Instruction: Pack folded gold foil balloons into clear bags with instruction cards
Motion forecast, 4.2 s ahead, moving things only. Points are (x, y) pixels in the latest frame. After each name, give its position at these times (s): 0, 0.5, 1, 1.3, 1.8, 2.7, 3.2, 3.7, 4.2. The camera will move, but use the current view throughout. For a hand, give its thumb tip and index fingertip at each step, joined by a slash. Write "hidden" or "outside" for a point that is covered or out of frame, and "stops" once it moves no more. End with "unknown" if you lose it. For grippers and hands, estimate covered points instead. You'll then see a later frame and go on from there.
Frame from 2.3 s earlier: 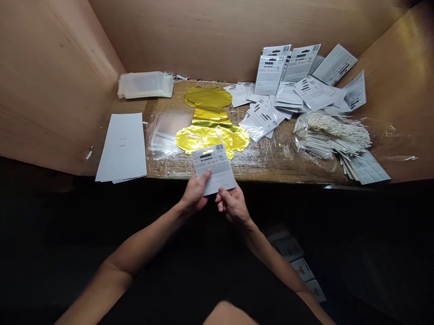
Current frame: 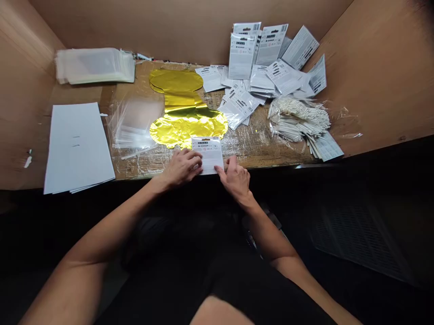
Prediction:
white instruction card: (207, 156) (259, 82) (260, 86) stops
clear plastic bag: (207, 156) (259, 82) (260, 86) stops
gold foil balloon: (184, 107) (173, 108) (165, 108) (151, 82) (175, 95) (197, 158) (202, 146) (220, 155) (204, 168)
right hand: (216, 168)/(220, 168) (256, 81)/(259, 83) (189, 101)/(191, 100) (172, 54)/(171, 50) (205, 129)/(199, 131) (211, 168)/(211, 163) (210, 148)/(214, 151) (216, 144)/(211, 140) (206, 154)/(203, 152)

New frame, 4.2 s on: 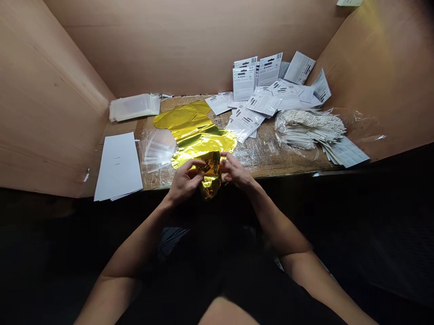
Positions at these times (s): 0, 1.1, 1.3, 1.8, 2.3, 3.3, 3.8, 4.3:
gold foil balloon: (211, 173) (203, 186) (190, 185) (210, 173) hidden hidden hidden hidden
white instruction card: (119, 164) (115, 170) (118, 153) (203, 148) (235, 198) (225, 167) (211, 160) (217, 167)
white straw: hidden hidden hidden hidden hidden (343, 131) (296, 146) (237, 165)
left hand: (208, 174)/(205, 166) (104, 159)/(98, 161) (109, 162)/(107, 166) (200, 161)/(195, 161) (235, 186)/(227, 184) (232, 159)/(230, 155) (216, 151)/(216, 149) (212, 154)/(210, 154)
right hand: (215, 164)/(213, 163) (205, 184)/(212, 188) (193, 182)/(202, 187) (215, 163)/(220, 166) (234, 181)/(237, 183) (348, 133)/(342, 139) (346, 152)/(350, 159) (238, 168)/(243, 177)

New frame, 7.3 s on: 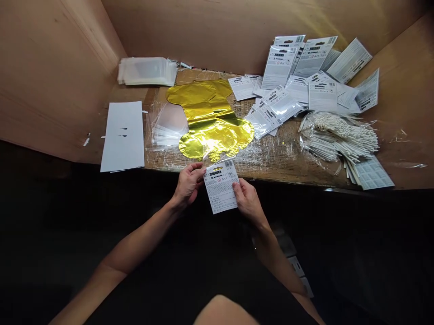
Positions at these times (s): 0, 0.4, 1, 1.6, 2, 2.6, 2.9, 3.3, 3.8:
white instruction card: (222, 186) (219, 190) (216, 193) (215, 183) (230, 169) (230, 155) (229, 140) (227, 138) (230, 144)
clear plastic bag: (212, 181) (212, 186) (214, 193) (215, 185) (230, 171) (230, 157) (229, 142) (227, 139) (230, 145)
left hand: (209, 171)/(202, 166) (208, 172)/(198, 164) (205, 173)/(199, 173) (214, 164)/(215, 162) (221, 175)/(211, 157) (227, 170)/(227, 168) (224, 155)/(224, 157) (225, 156)/(223, 160) (223, 160)/(228, 162)
right hand: (233, 181)/(230, 190) (232, 187)/(228, 191) (228, 192)/(228, 178) (225, 191)/(229, 181) (233, 182)/(230, 186) (233, 177)/(231, 184) (229, 165)/(221, 164) (225, 161)/(223, 164) (220, 165)/(219, 168)

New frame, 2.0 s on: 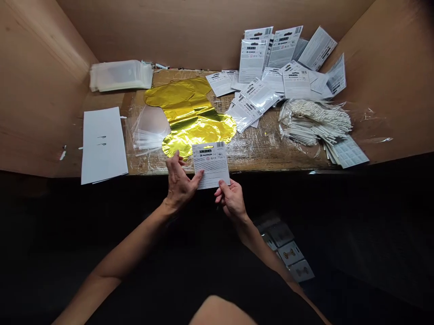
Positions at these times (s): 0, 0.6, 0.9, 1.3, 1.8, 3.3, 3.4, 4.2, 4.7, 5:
white instruction card: (212, 165) (213, 152) (211, 138) (210, 136) (213, 140) (276, 56) stops
clear plastic bag: (212, 167) (213, 154) (212, 139) (210, 137) (213, 141) (276, 56) stops
gold foil balloon: (191, 115) (191, 115) (191, 115) (191, 115) (191, 115) (189, 122) (186, 121) (178, 70) (157, 47) (180, 41)
gold foil balloon: hidden hidden hidden hidden hidden hidden hidden (204, 105) (164, 103) (169, 109)
left hand: (207, 172)/(195, 156) (214, 167)/(214, 165) (209, 153)/(209, 155) (210, 153)/(209, 157) (208, 158)/(214, 159) unknown
right hand: (219, 177)/(218, 183) (220, 173)/(219, 181) (214, 162)/(207, 162) (210, 159)/(209, 161) (206, 163)/(205, 166) (221, 98)/(226, 107) (196, 104)/(206, 112) (214, 37)/(220, 35) (161, 6)/outside outside/(180, 13)

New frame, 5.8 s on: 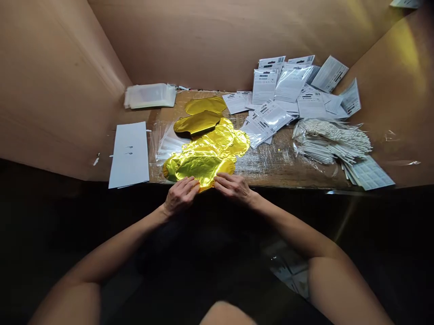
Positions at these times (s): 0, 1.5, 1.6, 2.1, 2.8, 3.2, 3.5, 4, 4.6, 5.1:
gold foil balloon: (200, 169) (196, 171) (197, 166) (208, 142) (212, 169) (203, 191) (199, 189) (197, 188) (192, 175) (227, 199)
white instruction card: (130, 153) (130, 153) (130, 153) (130, 153) (130, 153) (130, 153) (130, 153) (126, 158) (178, 148) (211, 181)
left hand: (196, 190)/(201, 190) (189, 181)/(193, 180) (188, 168)/(188, 171) (200, 157)/(201, 158) (215, 178)/(211, 169) (200, 180)/(200, 181) (203, 193)/(201, 188) (124, 160)/(107, 160) (183, 159)/(177, 155) (217, 179)/(214, 181)
right hand: (219, 185)/(213, 187) (208, 180)/(208, 180) (207, 167)/(209, 170) (208, 140)/(213, 144) (222, 160)/(218, 158) (215, 185)/(211, 185) (206, 187)/(207, 187) (201, 182)/(207, 187) (191, 167)/(202, 171) (222, 185)/(224, 191)

